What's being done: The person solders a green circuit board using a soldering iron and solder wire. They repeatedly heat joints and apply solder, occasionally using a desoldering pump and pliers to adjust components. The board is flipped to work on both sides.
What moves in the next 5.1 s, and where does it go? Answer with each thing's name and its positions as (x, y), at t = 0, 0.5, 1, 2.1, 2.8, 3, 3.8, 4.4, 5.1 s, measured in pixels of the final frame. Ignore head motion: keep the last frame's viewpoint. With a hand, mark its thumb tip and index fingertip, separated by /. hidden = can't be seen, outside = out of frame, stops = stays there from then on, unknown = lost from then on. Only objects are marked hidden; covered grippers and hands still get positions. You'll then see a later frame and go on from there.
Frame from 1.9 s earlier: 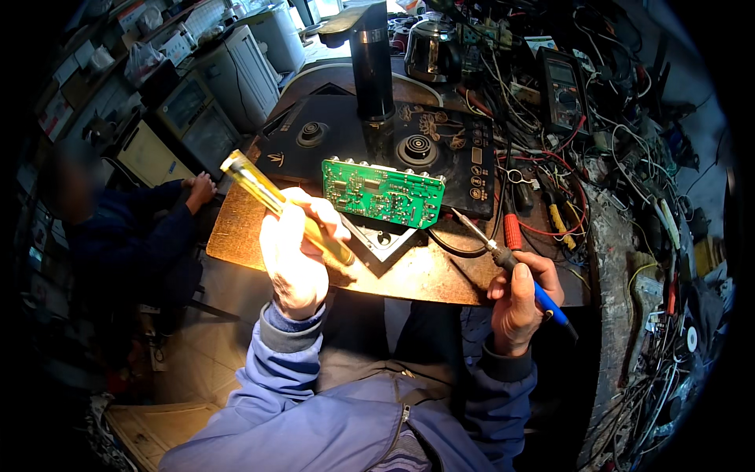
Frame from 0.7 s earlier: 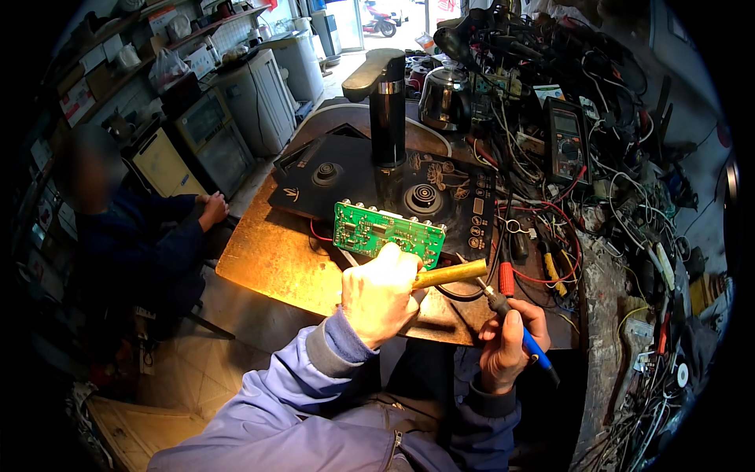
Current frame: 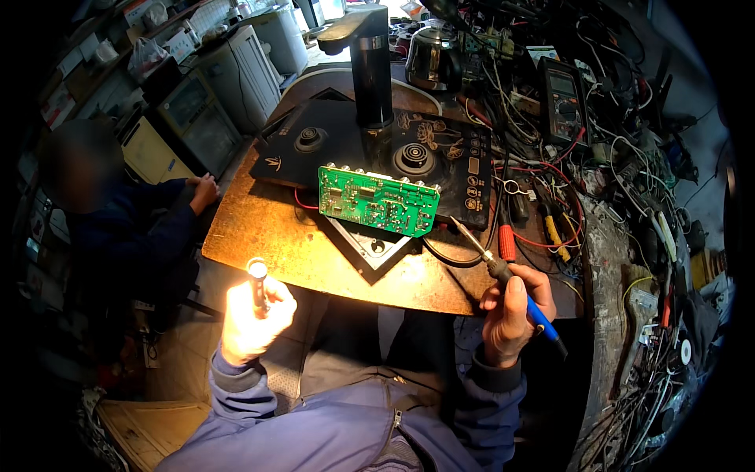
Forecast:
yellow desoldering pump: (258, 289) (241, 280) (306, 207) (251, 244) (253, 232) (247, 226) (261, 223) (307, 224) (317, 224)
blue-handled soldering iron: (511, 284) (506, 287) (494, 286) (497, 285) (496, 286) (496, 286) (494, 285) (489, 283) hidden
left hand: (293, 303)/(285, 304) (269, 298)/(269, 292) (326, 234)/(334, 220) (200, 217)/(265, 272) (262, 232)/(258, 207) (263, 222)/(256, 203) (257, 223)/(277, 213) (303, 222)/(332, 206) (322, 229)/(339, 206)
right hand: (515, 279)/(512, 267) (510, 279)/(507, 267) (488, 281)/(489, 268) (494, 279)/(495, 267) (497, 280)/(496, 268) (496, 282)/(495, 269) (492, 280)/(492, 269) (485, 279)/(487, 265) unknown

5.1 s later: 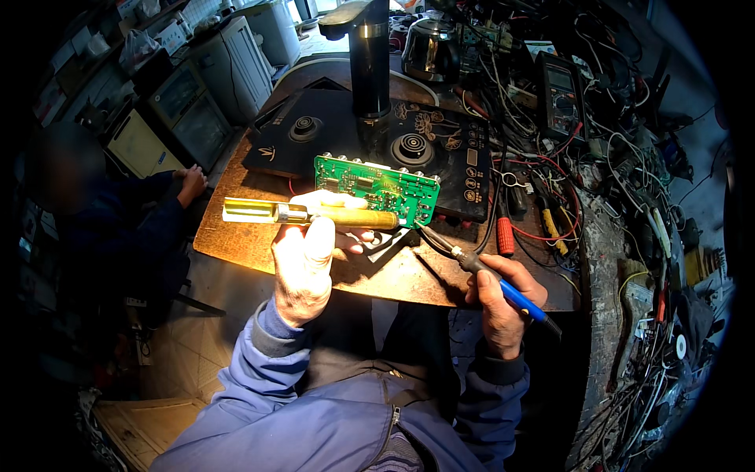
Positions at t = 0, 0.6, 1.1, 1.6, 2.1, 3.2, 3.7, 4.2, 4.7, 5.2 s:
yellow desoldering pump: (314, 216) (318, 216) (320, 217) (322, 218) (320, 218) (320, 220) (328, 231) (349, 293) (360, 293) (360, 288)
left hand: (319, 220)/(336, 197) (328, 222)/(343, 197) (334, 222)/(342, 196) (337, 225)/(345, 197) (339, 227)/(346, 201) (335, 225)/(342, 198) (354, 240)/(357, 206) (385, 308)/(368, 264) (402, 302)/(384, 262) (400, 297)/(381, 256)

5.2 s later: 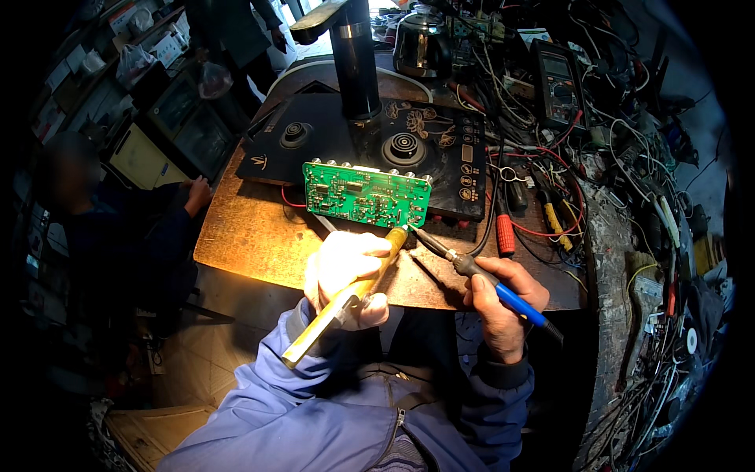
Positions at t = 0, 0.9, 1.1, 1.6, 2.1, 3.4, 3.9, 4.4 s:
yellow desoldering pump: (352, 295) (376, 293) (338, 289) (268, 234) (297, 226) (302, 232) (290, 237) (305, 193)
blue-handled soldering iron: (484, 278) (495, 278) (499, 276) (502, 277) (515, 277) (511, 278) (504, 279) (503, 277)
left hand: (394, 304)/(372, 262) (414, 286)/(397, 256) (372, 310)/(357, 251) (236, 231)/(264, 212) (296, 219)/(319, 227) (307, 228)/(324, 233) (286, 232)/(306, 234) (336, 207)/(321, 169)
right hand: (471, 281)/(478, 263) (486, 278)/(492, 260) (493, 274)/(497, 257) (497, 273)/(500, 256) (521, 267)/(513, 255) (510, 272)/(504, 259) (504, 275)/(505, 259) (502, 271)/(503, 257)

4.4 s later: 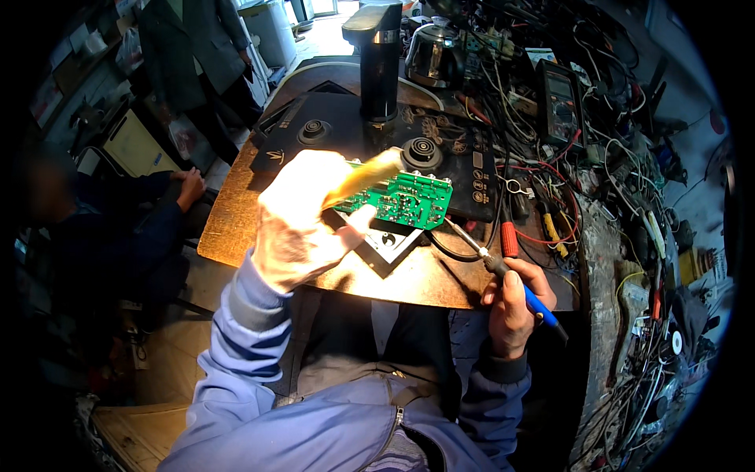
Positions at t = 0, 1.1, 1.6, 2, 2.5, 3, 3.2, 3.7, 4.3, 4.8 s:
yellow desoldering pump: (333, 192) (354, 186) (354, 191) (351, 204) (352, 202) (351, 195) (351, 195) (339, 201) (343, 203) (343, 218)
blue-handled soldering iron: (508, 278) (513, 280) (514, 260) (501, 270) (501, 273) (522, 241) (533, 242) (528, 233) (522, 234) (551, 249)
left hand: (361, 207)/(352, 170) (376, 215)/(386, 167) (376, 215)/(386, 168) (374, 214)/(386, 173) (373, 213)/(386, 171) (374, 214)/(387, 169) (373, 214)/(388, 168) (376, 222)/(383, 171) (371, 218)/(385, 170) (364, 215)/(373, 176)
right hand: (509, 273)/(508, 260) (515, 278)/(513, 264) (518, 257)/(511, 244) (500, 268)/(502, 252) (502, 272)/(504, 254) (510, 243)/(523, 224) (532, 230)/(528, 222) (520, 215)/(514, 219) (514, 215)/(509, 219) (544, 235)/(548, 227)

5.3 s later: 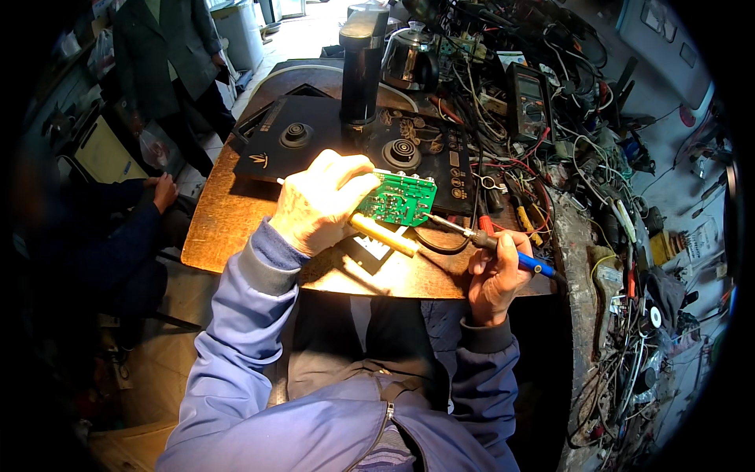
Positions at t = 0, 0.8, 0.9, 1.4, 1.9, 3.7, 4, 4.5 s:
yellow desoldering pump: (352, 219) (353, 221) (355, 222) (378, 256) (374, 255) (380, 263) (370, 259) (349, 226)
blue-handled soldering iron: (498, 249) (498, 253) (499, 254) (504, 254) (503, 255) (538, 267) (639, 334) hidden
left hand: (356, 199)/(373, 180) (356, 202)/(376, 180) (359, 207)/(376, 180) (390, 241)/(408, 217) (382, 236)/(407, 214) (398, 243)/(388, 242) (392, 240)/(375, 240) (350, 223)/(351, 219)
right hand: (509, 236)/(502, 237) (500, 242)/(496, 242) (502, 242)/(498, 243) (514, 242)/(505, 242) (513, 243)/(505, 243) (549, 261)/(542, 253) (643, 333)/(646, 323) unknown

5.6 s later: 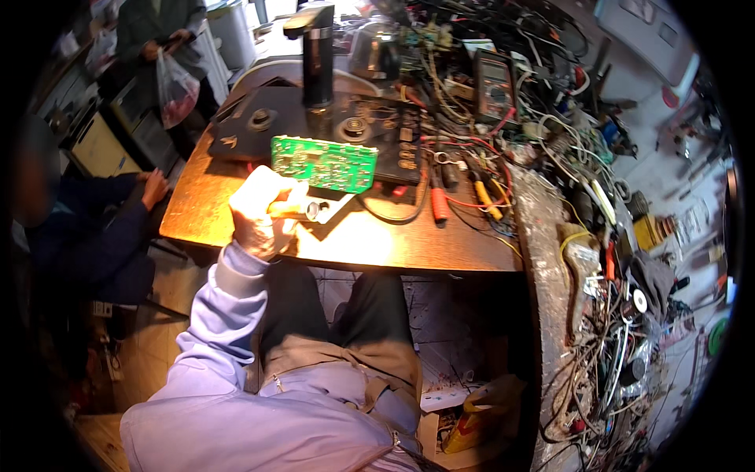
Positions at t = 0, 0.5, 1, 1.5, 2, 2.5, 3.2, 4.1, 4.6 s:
yellow desoldering pump: (287, 210) (214, 205) (371, 323) (400, 282) (408, 291) (406, 309) (385, 325) (377, 315) (389, 320)
left hand: (301, 192)/(299, 192) (252, 181)/(263, 189) (385, 336)/(400, 299) (388, 319)/(400, 313) (403, 323)/(406, 310) (395, 330)/(399, 313) (373, 332)/(372, 312) (378, 344)/(384, 332) (381, 341)/(387, 318)

